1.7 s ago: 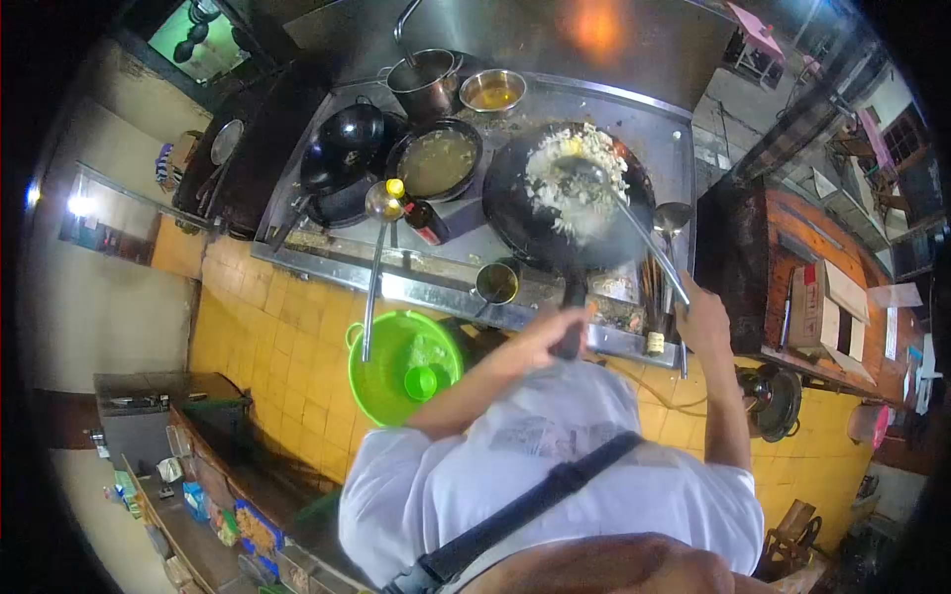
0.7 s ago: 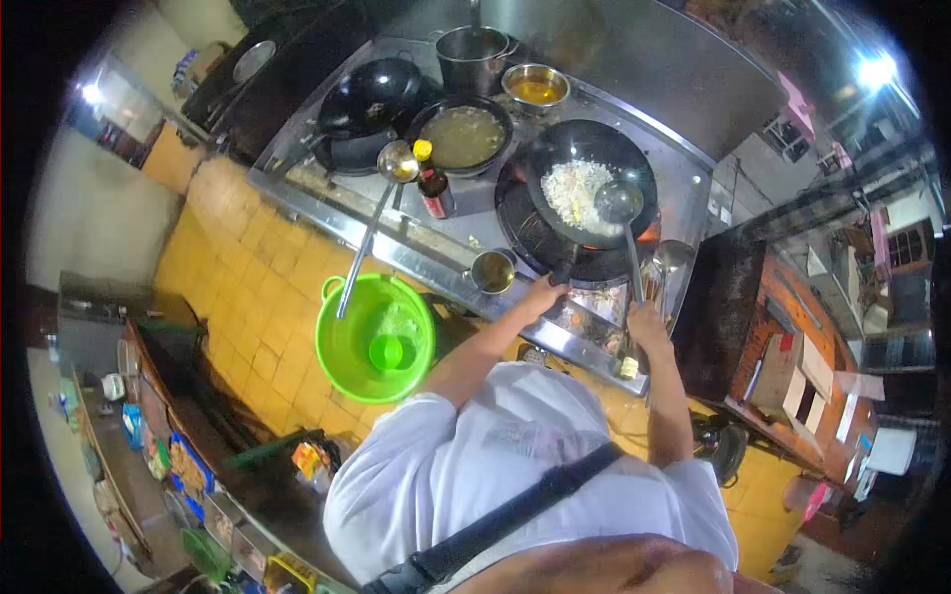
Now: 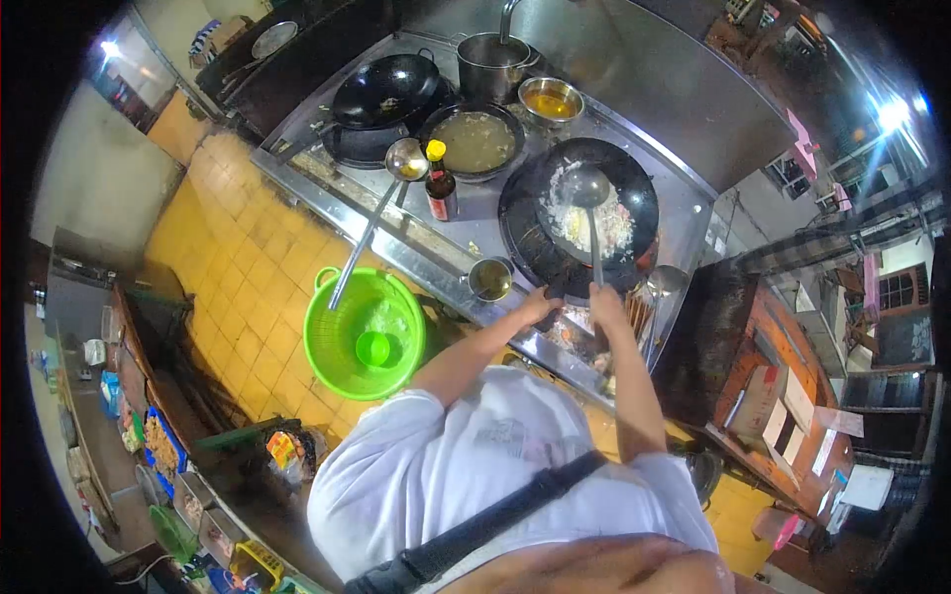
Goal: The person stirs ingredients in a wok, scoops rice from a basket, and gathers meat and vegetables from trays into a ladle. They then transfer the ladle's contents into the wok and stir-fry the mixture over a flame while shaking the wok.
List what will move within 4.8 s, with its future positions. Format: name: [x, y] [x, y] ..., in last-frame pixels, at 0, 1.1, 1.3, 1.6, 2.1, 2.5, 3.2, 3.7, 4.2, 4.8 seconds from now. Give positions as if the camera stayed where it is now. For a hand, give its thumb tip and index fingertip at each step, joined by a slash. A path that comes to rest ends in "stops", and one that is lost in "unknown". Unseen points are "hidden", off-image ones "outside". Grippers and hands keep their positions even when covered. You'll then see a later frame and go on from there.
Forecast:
black wok with long handle: [594, 202] [589, 231] [594, 235] [601, 235] [606, 238] [602, 231] [601, 205] [594, 202] [597, 204] [595, 231]
long steel ladle: [593, 227] [604, 272] [613, 276] [621, 280] [615, 281] [643, 275] [630, 222] [614, 237] [632, 228] [618, 277]
left hand: [565, 299]/[561, 298] [579, 297]/[573, 307] [592, 352]/[587, 358] [584, 332]/[580, 342] [593, 346]/[587, 355] [577, 334]/[573, 343] [571, 297]/[566, 301] [568, 296]/[564, 296] [569, 297]/[566, 298] [585, 336]/[582, 345]
right hand: [593, 280]/[600, 290] [659, 360]/[658, 328] [658, 362]/[658, 331] [646, 364]/[651, 336] [640, 357]/[643, 337] [666, 360]/[675, 332] [628, 281]/[631, 288] [619, 299]/[620, 310] [626, 286]/[629, 292] [659, 354]/[660, 329]

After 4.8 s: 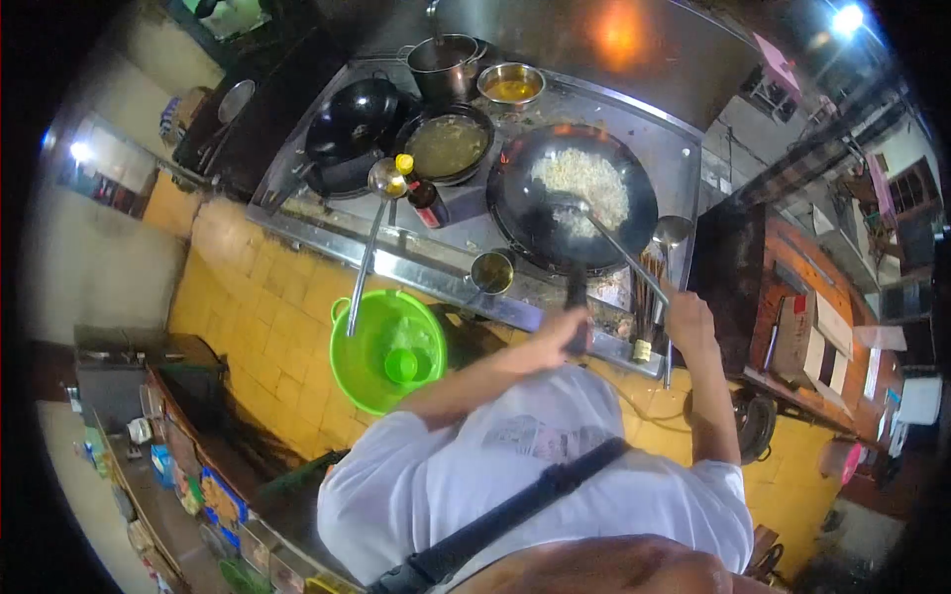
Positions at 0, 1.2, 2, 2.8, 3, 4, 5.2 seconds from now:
black wok with long handle: [574, 199] [586, 176] [581, 197] [577, 172] [579, 171] [564, 181] hidden
long steel ladle: [609, 239] [594, 211] [609, 243] [611, 218] [622, 225] [611, 288] outside
left hand: [590, 306]/[590, 316] [571, 274]/[568, 272] [586, 307]/[586, 314] [567, 273]/[561, 271] [567, 273]/[559, 269] [579, 345]/[579, 354] outside
right hand: [670, 307]/[666, 281] [608, 265]/[614, 264] [667, 309]/[661, 278] [637, 290]/[642, 262] [631, 289]/[639, 261] [593, 378]/[587, 373] outside

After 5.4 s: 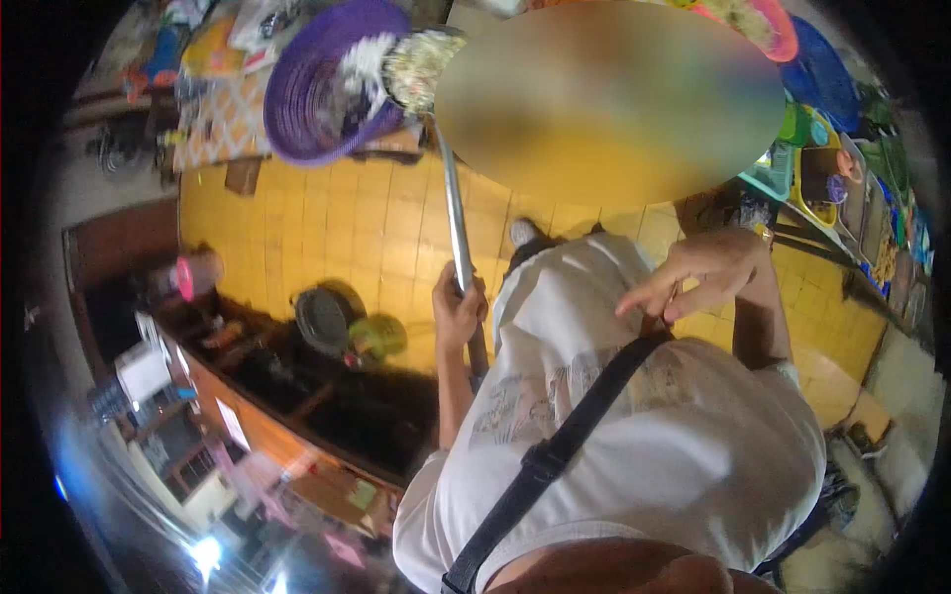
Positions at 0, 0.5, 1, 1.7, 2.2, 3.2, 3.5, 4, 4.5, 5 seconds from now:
long steel ladle: [450, 178] [573, 91] [630, 74] [647, 102] [675, 120] [712, 128] [712, 122] [713, 119] [717, 109] [730, 113]
small metal seasoning spoon: hidden [764, 95] [747, 123] [744, 135] [751, 146] [749, 124] [743, 130] [748, 141] [756, 139] [765, 137]
left hand: [478, 276]/[473, 271] [543, 192]/[542, 183] [655, 165]/[647, 161] [657, 200]/[650, 186] [653, 222]/[646, 205] [688, 222]/[677, 208] [689, 218]/[678, 208] [695, 213]/[683, 206] [697, 211]/[680, 194] [700, 207]/[697, 196]
right hand: [672, 318]/[628, 308] [701, 155]/[691, 159] [751, 135]/[745, 128] [749, 140]/[744, 138] [757, 154]/[753, 150] [763, 135]/[759, 134] [754, 138]/[750, 134] [756, 140]/[753, 138] [808, 115]/[807, 114] [823, 173]/[848, 189]

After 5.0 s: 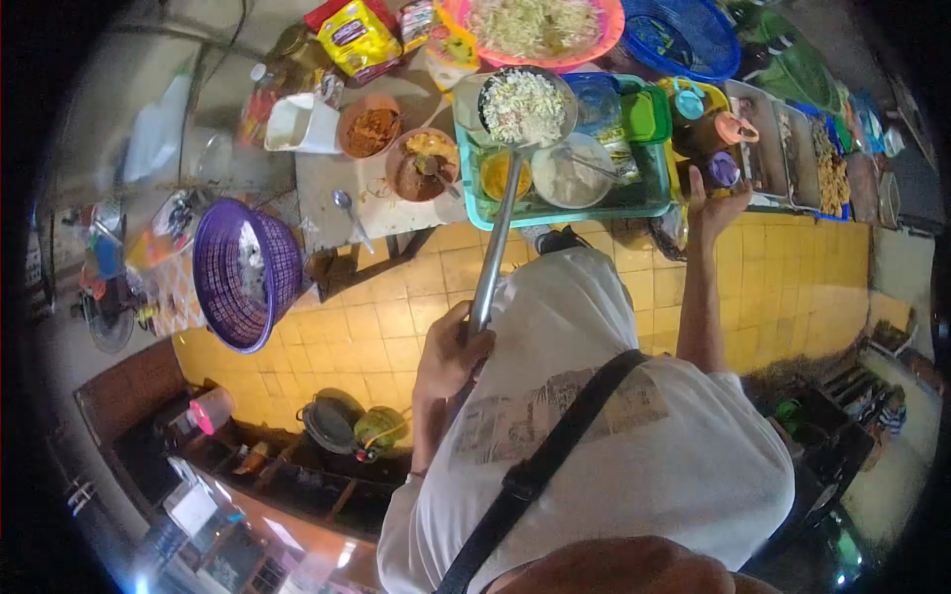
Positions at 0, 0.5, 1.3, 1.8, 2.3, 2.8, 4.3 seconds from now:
long steel ladle: [507, 200] [568, 207] [623, 200] [646, 169] [647, 172] [650, 174] [610, 246]
sauce bottle with purple lid: [721, 171] [682, 102] [712, 158] [718, 172] stops
sauce bottle with peach lid: [725, 131] [725, 131] [725, 131] [725, 128] [722, 109] [730, 109] [724, 138]
left hand: [489, 333]/[489, 317] [526, 318]/[520, 309] [577, 298]/[573, 292] [602, 271]/[597, 265] [609, 275]/[603, 266] [613, 270]/[607, 263] [641, 356]/[627, 341]
right hand: [691, 162]/[733, 162] [697, 129]/[703, 79] [700, 164]/[725, 139] [709, 131]/[736, 110] [740, 128]/[720, 86] [740, 125]/[720, 92] [786, 241]/[790, 223]

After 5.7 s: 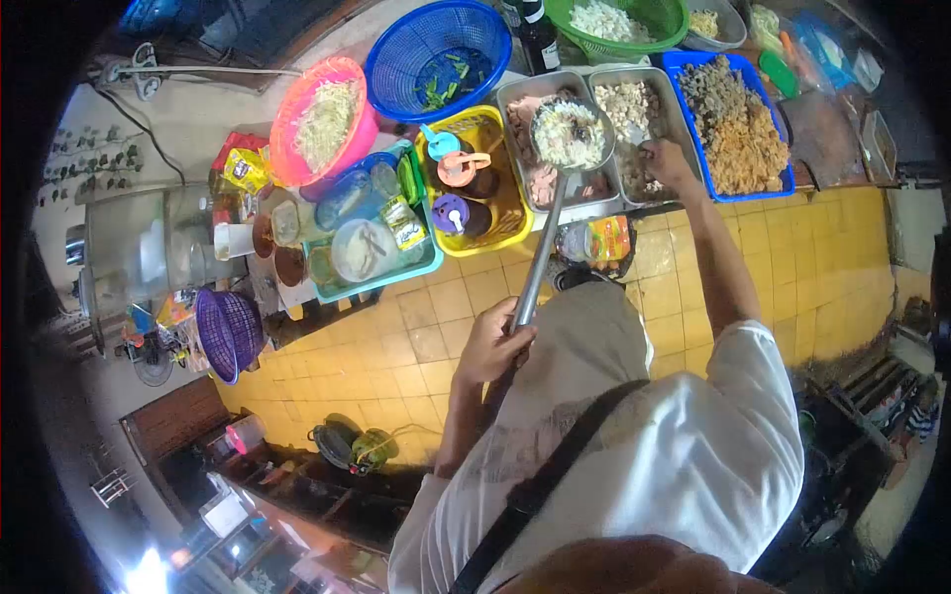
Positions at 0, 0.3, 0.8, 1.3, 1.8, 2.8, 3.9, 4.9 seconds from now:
long steel ladle: [554, 212] [569, 209] [577, 209] [573, 211] [459, 235] [258, 427] [199, 353] [197, 346]
left hand: [534, 326]/[533, 314] [548, 317]/[543, 312] [555, 319]/[551, 315] [549, 324]/[546, 317] [461, 375]/[463, 360] [289, 456]/[290, 450] [209, 394]/[211, 390] [204, 385]/[206, 378]
right hand: [641, 149]/[646, 147] [635, 122]/[632, 119] [614, 112]/[610, 111] [634, 113]/[631, 111] [611, 124]/[619, 118] [221, 373]/[213, 368] [210, 370]/[201, 347] [210, 359]/[212, 349]

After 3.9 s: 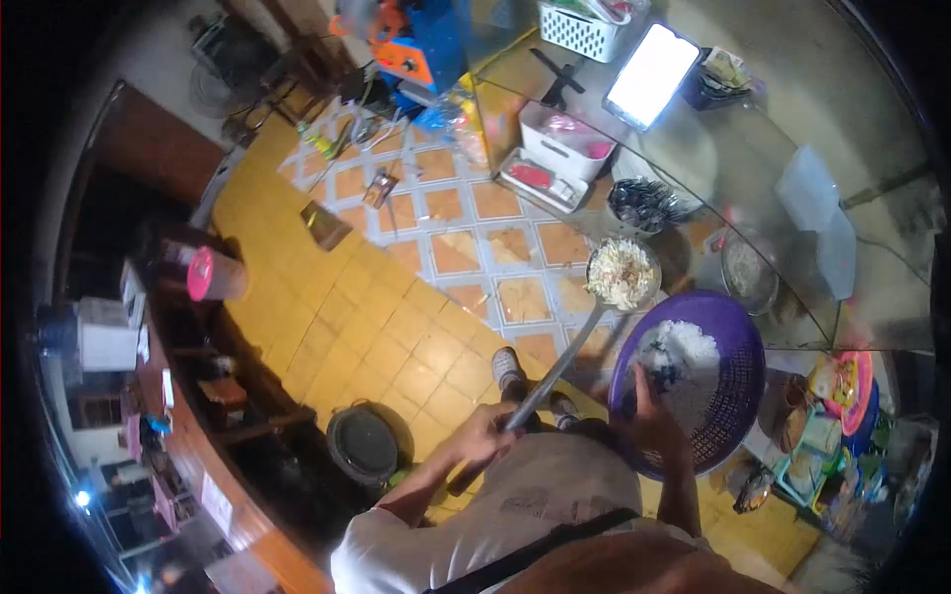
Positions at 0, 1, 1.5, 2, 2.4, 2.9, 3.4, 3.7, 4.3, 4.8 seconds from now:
long steel ladle: [582, 334] [587, 314] [602, 337] [650, 386] [701, 412] [736, 459] [743, 516] [752, 540] [797, 543] [835, 515]
left hand: [517, 430]/[521, 422] [499, 385]/[508, 371] [504, 409]/[515, 392] [564, 469]/[573, 451] [617, 499]/[619, 491] [664, 545]/[666, 531] [679, 584]/[682, 570] outside/[695, 589] [766, 574]/[766, 568] [814, 541]/[814, 535]
right hand: [614, 418]/[640, 359] [620, 392]/[632, 377] [667, 374]/[673, 362] [735, 387]/[740, 376] [764, 409]/[771, 400] [775, 433]/[781, 427] [781, 493]/[784, 491] [783, 524]/[787, 521] [803, 559]/[802, 556] [810, 541]/[808, 539]

